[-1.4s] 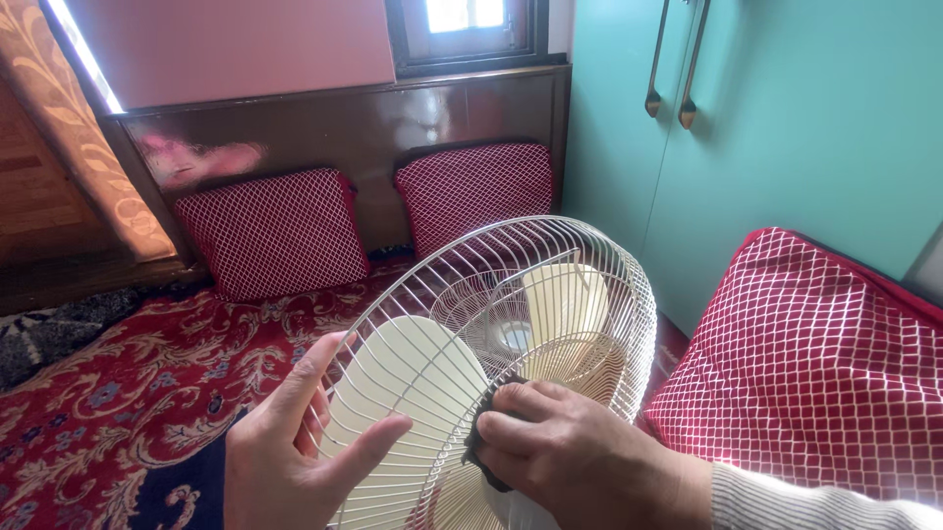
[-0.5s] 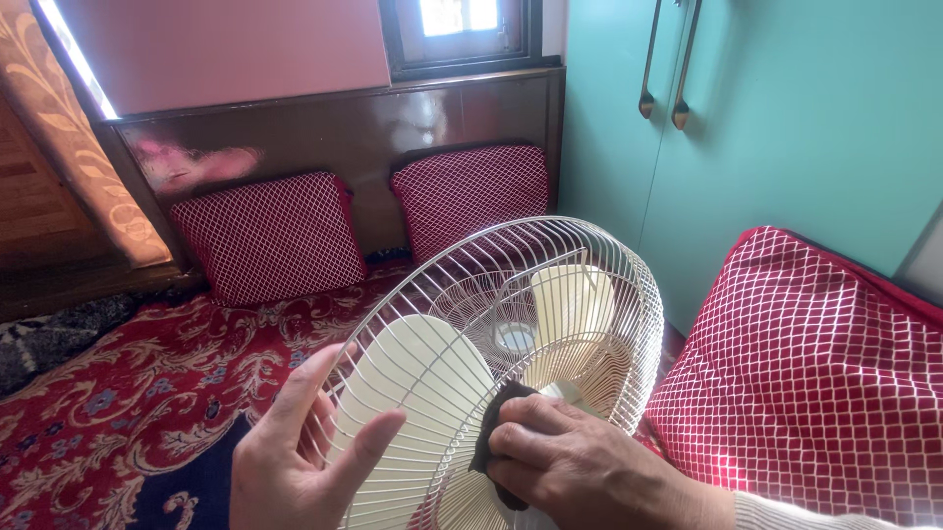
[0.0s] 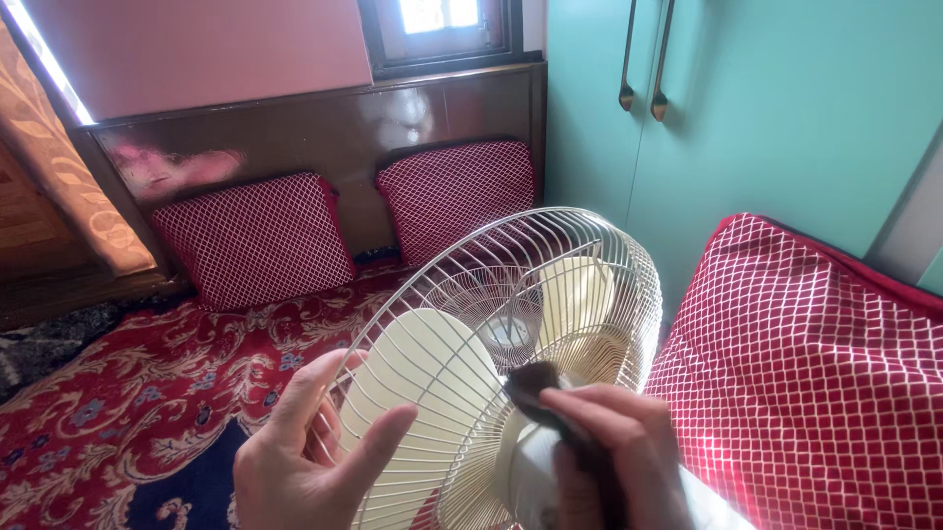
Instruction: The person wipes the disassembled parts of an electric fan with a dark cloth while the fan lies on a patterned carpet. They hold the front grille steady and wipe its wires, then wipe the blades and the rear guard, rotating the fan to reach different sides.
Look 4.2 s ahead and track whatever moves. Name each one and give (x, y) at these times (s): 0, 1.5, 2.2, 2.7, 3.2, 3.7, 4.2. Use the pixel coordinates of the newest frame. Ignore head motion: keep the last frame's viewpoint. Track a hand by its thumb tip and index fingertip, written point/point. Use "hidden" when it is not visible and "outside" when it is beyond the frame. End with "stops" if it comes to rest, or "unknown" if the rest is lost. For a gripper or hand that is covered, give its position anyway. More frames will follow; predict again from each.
white electric fan with wire grille: (504, 368) (504, 373) (517, 318) (511, 369) (521, 329) (525, 324) (508, 365)
dark cleaning cloth: (553, 412) (480, 461) (402, 428) (500, 464) (433, 416) (371, 419) (502, 437)
left hand: (405, 409)/(352, 354) (360, 384)/(354, 348) (319, 397)/(374, 343) (306, 387)/(358, 339) (314, 392)/(361, 344) (305, 390)/(385, 341) (310, 370)/(367, 330)
right hand: (564, 433)/(562, 387) (483, 482)/(483, 459) (451, 455)/(397, 425) (506, 479)/(492, 460) (473, 441)/(442, 405) (434, 471)/(396, 414) (520, 470)/(505, 443)

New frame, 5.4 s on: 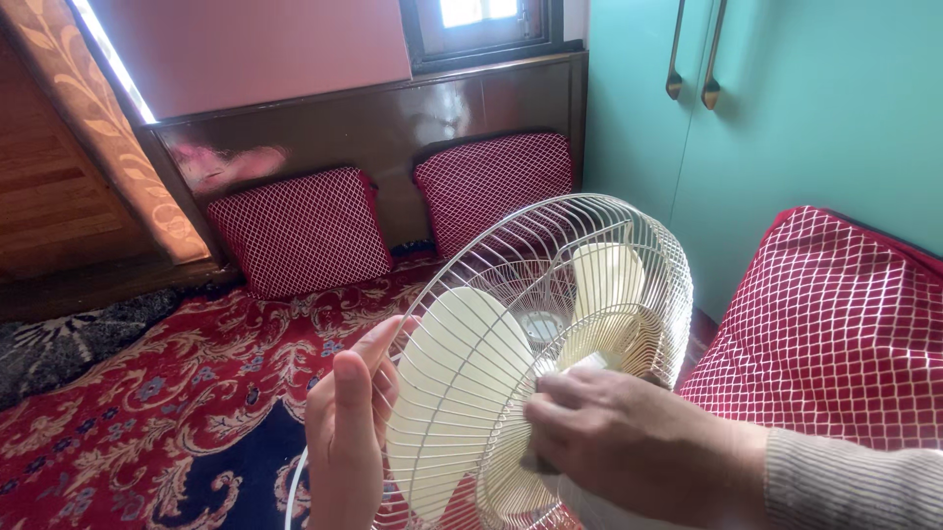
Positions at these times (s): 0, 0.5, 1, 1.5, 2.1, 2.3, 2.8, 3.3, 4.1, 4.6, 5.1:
white electric fan with wire grille: (542, 358) (561, 328) (552, 355) (561, 307) (545, 324) (534, 417) (545, 352) (540, 367) (533, 373) (533, 368) (513, 367)
dark cleaning cloth: (536, 453) (413, 450) (541, 475) (466, 396) (497, 408) (462, 348) (484, 453) (401, 437) (520, 488) (408, 452) (510, 456)
left hand: (339, 355)/(402, 323) (338, 370)/(405, 329) (351, 355)/(405, 325) (339, 376)/(400, 336) (377, 364)/(392, 325) (384, 363)/(397, 322) (349, 361)/(407, 333) (301, 399)/(394, 404) (336, 441)/(392, 478) (314, 449)/(396, 450) (285, 446)/(361, 463)
right hand: (529, 470)/(534, 451) (443, 454)/(423, 418) (549, 463)/(513, 435) (483, 418)/(446, 375) (512, 420)/(485, 384) (485, 356)/(461, 320) (508, 472)/(484, 427) (400, 448)/(410, 424) (516, 495)/(523, 468) (418, 476)/(391, 459) (529, 471)/(523, 443)

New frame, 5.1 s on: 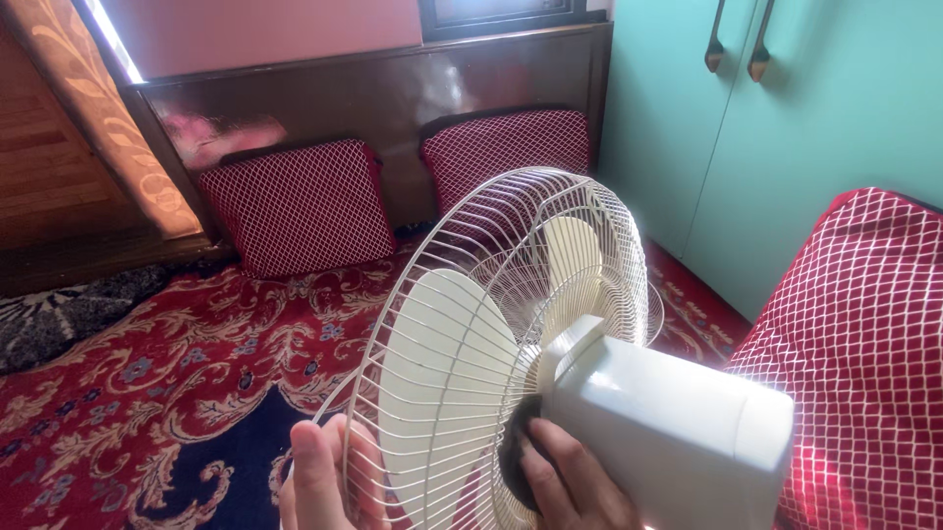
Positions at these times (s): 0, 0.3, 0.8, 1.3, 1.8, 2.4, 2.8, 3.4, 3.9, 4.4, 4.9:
white electric fan with wire grille: (523, 356) (519, 353) (540, 356) (539, 354) (539, 354) (533, 356) (544, 359) (538, 359) (549, 358) (540, 357) (536, 355)
dark cleaning cloth: (519, 449) (430, 468) (472, 474) (480, 466) (513, 460) (534, 434) (558, 454) (530, 456) (508, 493) (530, 470) (533, 462)
left hand: (280, 434)/(361, 452) (287, 436)/(356, 464) (279, 432)/(373, 476) (281, 427)/(378, 464) (286, 427)/(378, 473) (281, 431)/(372, 464) (267, 441)/(364, 480) (267, 435)/(365, 476) (290, 442)/(367, 430) (286, 431)/(371, 471) (270, 432)/(357, 474)
right hand: (538, 465)/(532, 437) (430, 511)/(419, 478) (473, 498)/(473, 465) (472, 503)/(491, 439) (515, 474)/(512, 438) (527, 431)/(534, 407) (538, 457)/(540, 422) (531, 458)/(526, 432) (498, 492)/(510, 472) (522, 467)/(533, 451) (519, 458)/(534, 444)

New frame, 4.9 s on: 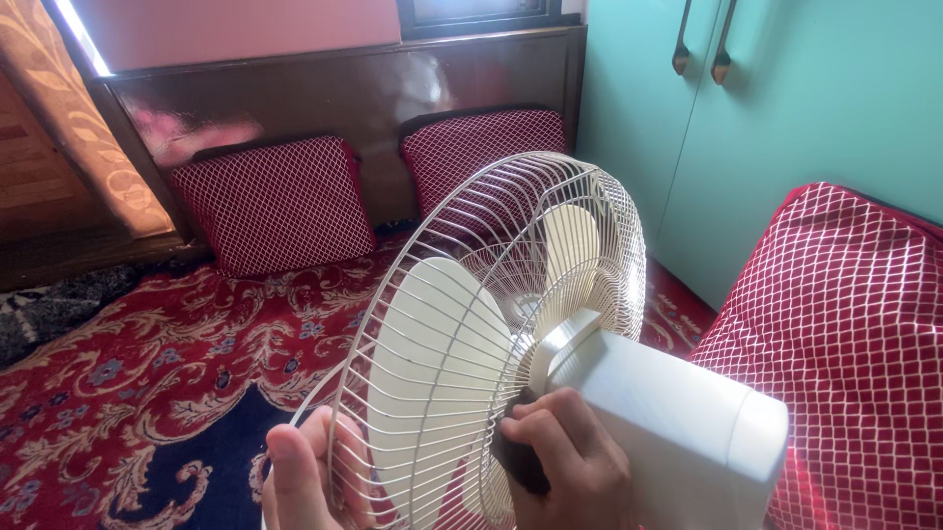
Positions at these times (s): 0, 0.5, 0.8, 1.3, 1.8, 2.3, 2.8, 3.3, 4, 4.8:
white electric fan with wire grille: (519, 346) (520, 346) (519, 346) (528, 341) (543, 338) (541, 338) (543, 337) (536, 334) (531, 338) (519, 344)
dark cleaning cloth: (517, 449) (526, 450) (380, 466) (433, 464) (524, 442) (429, 466) (446, 473) (450, 469) (538, 444) (516, 447)
left hand: (255, 427)/(343, 469) (273, 428)/(357, 472) (309, 400)/(359, 450) (298, 421)/(387, 449) (345, 406)/(417, 418) (328, 433)/(379, 410) (337, 417)/(390, 395) (337, 412)/(393, 394) (324, 408)/(402, 438) (296, 422)/(380, 461)
right hand: (503, 446)/(518, 431) (510, 442)/(525, 427) (356, 498)/(373, 500) (427, 476)/(436, 449) (522, 458)/(516, 419) (435, 482)/(431, 456) (453, 493)/(448, 467) (450, 498)/(443, 465) (532, 455)/(533, 422) (520, 465)/(511, 427)

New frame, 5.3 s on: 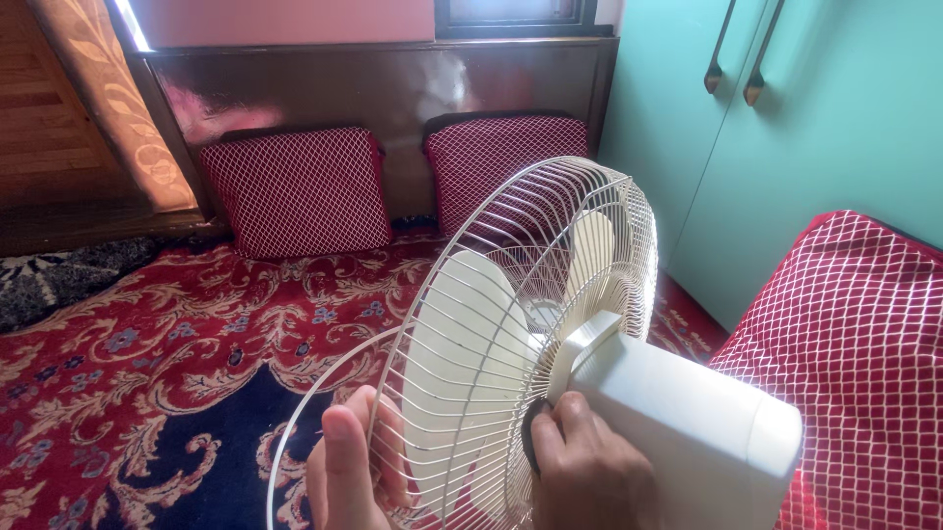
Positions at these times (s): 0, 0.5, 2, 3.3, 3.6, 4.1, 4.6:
dark cleaning cloth: (535, 433) (532, 465) (556, 430) (509, 443) (446, 436) (468, 458) (411, 432)
left hand: (321, 412)/(393, 451) (301, 404)/(375, 451) (311, 412)/(384, 452) (318, 403)/(388, 439) (312, 407)/(382, 451) (321, 398)/(395, 446) (315, 413)/(387, 427)
right hand: (549, 443)/(543, 414) (539, 460)/(520, 435) (569, 431)/(557, 411) (501, 446)/(497, 416) (456, 465)/(453, 433) (464, 467)/(473, 443) (372, 465)/(359, 451)

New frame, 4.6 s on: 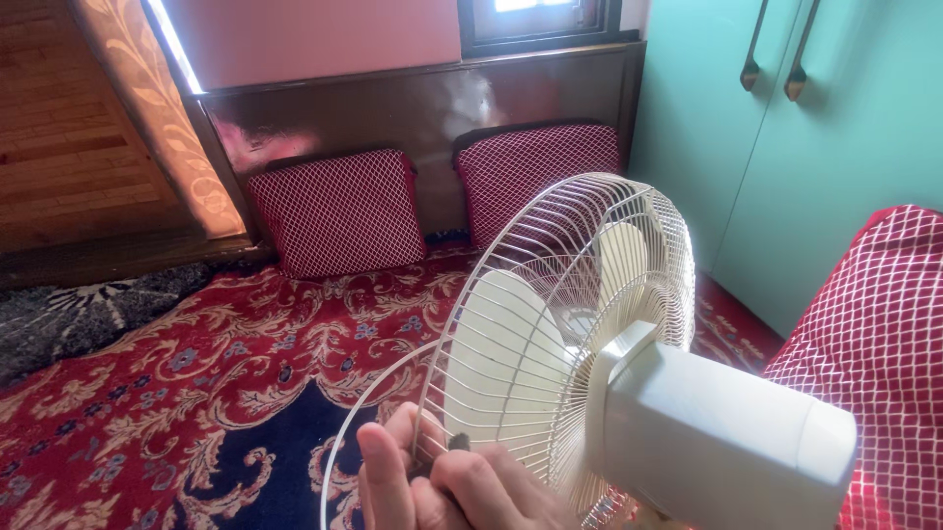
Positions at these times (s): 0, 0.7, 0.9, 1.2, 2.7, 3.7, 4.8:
white electric fan with wire grille: (578, 356) (588, 352) (591, 352) (601, 353) (586, 356) (594, 352) (575, 350)
dark cleaning cloth: (454, 446) (450, 464) (516, 481) (465, 436) (453, 464) (495, 504) (555, 490)
left hand: (359, 427)/(428, 441) (419, 425)/(455, 414) (392, 433)/(465, 440) (437, 415)/(456, 410) (386, 431)/(470, 441) (396, 434)/(480, 428) (370, 417)/(451, 423)
right hand: (416, 478)/(404, 464) (457, 475)/(465, 468) (514, 489)/(509, 467) (434, 462)/(449, 464) (469, 467)/(474, 482) (494, 503)/(490, 499) (541, 504)/(547, 489)

